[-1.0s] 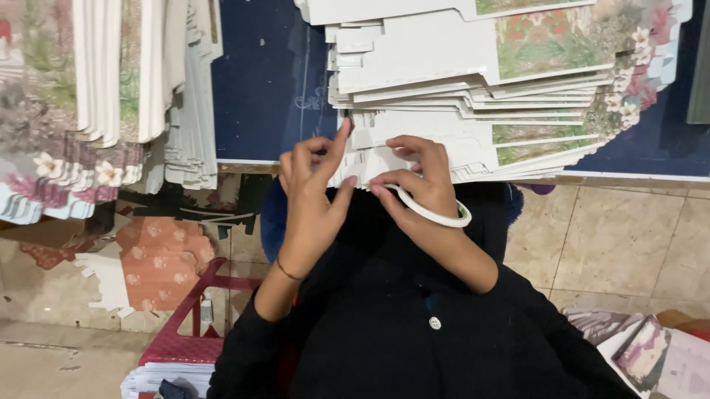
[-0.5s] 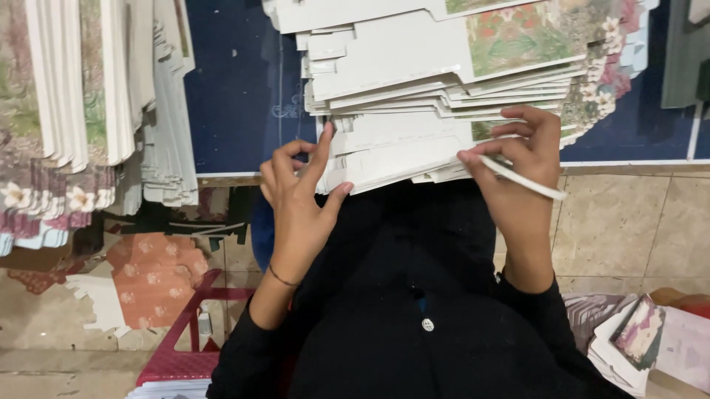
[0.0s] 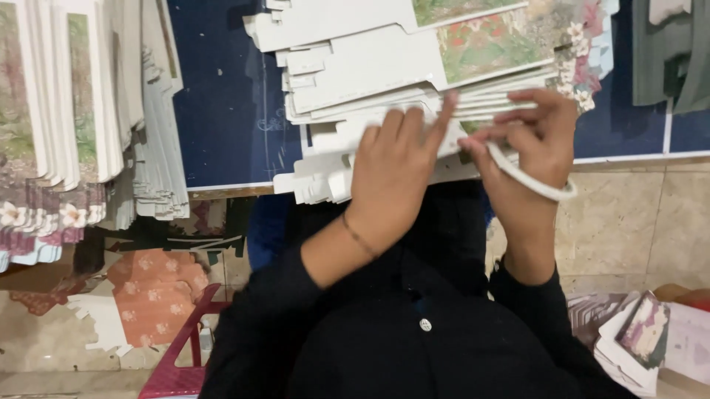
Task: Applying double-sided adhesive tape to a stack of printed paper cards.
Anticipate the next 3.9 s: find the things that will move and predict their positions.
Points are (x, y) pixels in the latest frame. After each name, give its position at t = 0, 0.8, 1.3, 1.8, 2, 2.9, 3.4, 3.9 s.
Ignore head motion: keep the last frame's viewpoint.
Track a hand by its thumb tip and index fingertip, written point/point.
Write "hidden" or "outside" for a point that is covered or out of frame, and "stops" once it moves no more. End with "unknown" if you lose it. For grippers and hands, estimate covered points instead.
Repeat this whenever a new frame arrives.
white double-sided tape roll: (531, 174) (486, 185) (412, 213) (442, 202) (505, 179) (508, 161) (493, 178) (488, 200)
white floral printed card: hidden hidden (435, 151) (430, 149) (432, 150) (431, 127) hidden hidden
left hand: (423, 145)/(446, 91) (416, 152)/(431, 133) (328, 193)/(307, 135) (337, 198)/(306, 142) (337, 197)/(316, 139) (395, 116)/(435, 91) (402, 155)/(432, 137) (398, 162)/(422, 136)
right hand: (458, 129)/(477, 132) (438, 144)/(444, 144) (350, 196)/(353, 193) (384, 176)/(394, 171) (444, 150)/(462, 149) (460, 122)/(467, 127) (449, 139)/(452, 137) (436, 163)/(439, 159)

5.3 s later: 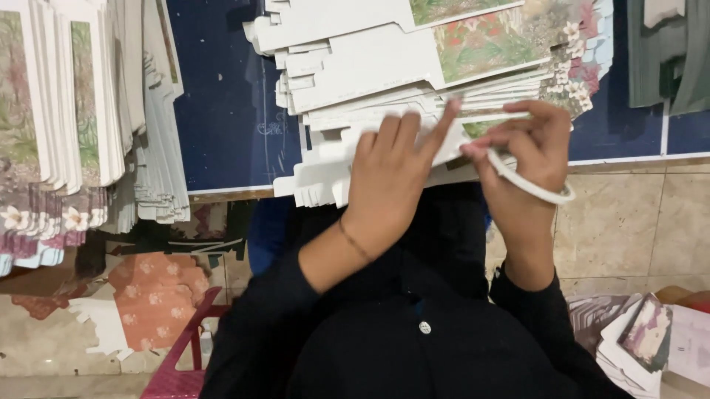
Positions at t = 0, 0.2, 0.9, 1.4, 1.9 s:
white double-sided tape roll: (529, 177) (551, 183) (482, 175) (481, 199) (387, 209)
white floral printed card: (442, 139) (472, 102) hidden hidden hidden
left hand: (414, 153)/(449, 99) (441, 68)/(509, 64) (386, 157)/(412, 138) (388, 160)/(418, 133) (311, 190)/(292, 140)
right hand: (461, 136)/(479, 142) (494, 115)/(514, 116) (434, 137)/(437, 136) (432, 155)/(434, 153) (330, 195)/(329, 194)

